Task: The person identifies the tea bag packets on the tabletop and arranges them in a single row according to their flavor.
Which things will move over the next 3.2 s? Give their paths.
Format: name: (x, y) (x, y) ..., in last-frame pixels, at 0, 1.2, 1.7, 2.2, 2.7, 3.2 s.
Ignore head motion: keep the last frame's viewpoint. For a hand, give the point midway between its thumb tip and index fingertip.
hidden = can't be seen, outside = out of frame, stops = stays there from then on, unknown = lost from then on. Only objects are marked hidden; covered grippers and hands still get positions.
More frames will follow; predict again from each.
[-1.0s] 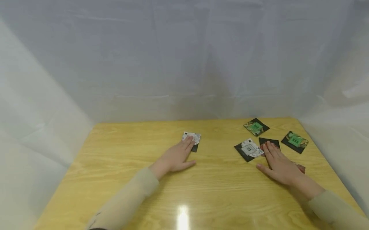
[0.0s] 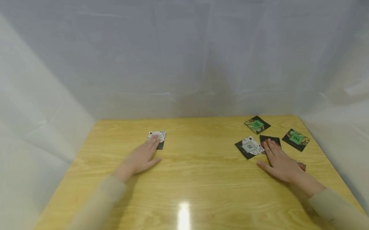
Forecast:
white and black tea packet: (156, 141) (134, 140) stops
left hand: (157, 147) (136, 146) (135, 146) (147, 144) (166, 142) (186, 141)

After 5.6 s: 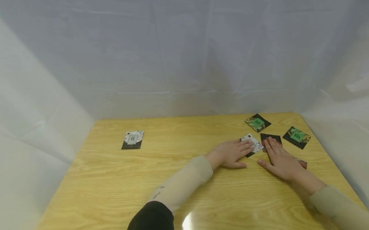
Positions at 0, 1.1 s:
white and black tea packet: (249, 146) (214, 136)
left hand: (244, 155) (212, 144)

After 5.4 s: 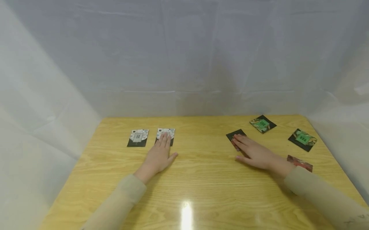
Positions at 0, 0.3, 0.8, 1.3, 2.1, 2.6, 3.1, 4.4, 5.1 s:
red and black tea packet: (238, 140) (228, 140) (226, 140) (217, 139) (205, 138) (198, 139) (193, 140) stops
right hand: (228, 147) (219, 147) (215, 147) unknown

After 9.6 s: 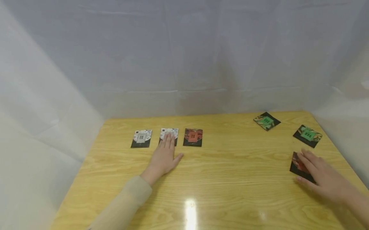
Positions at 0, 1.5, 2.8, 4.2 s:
red and black tea packet: (304, 167) (263, 146) hidden (217, 138)
right hand: (288, 162) (247, 153) unknown

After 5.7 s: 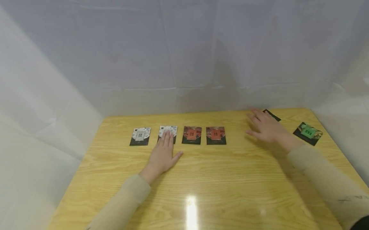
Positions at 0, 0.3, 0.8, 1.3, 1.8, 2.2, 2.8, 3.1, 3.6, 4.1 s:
green and black tea packet: (267, 119) (267, 119) (266, 118) (262, 122) (255, 127) (253, 128) (252, 128) (250, 129) (249, 130) (247, 131)
right hand: (240, 122) (248, 122) (256, 126) (251, 130) (242, 135) (242, 132) (247, 138) (243, 139) (239, 139) (235, 139)

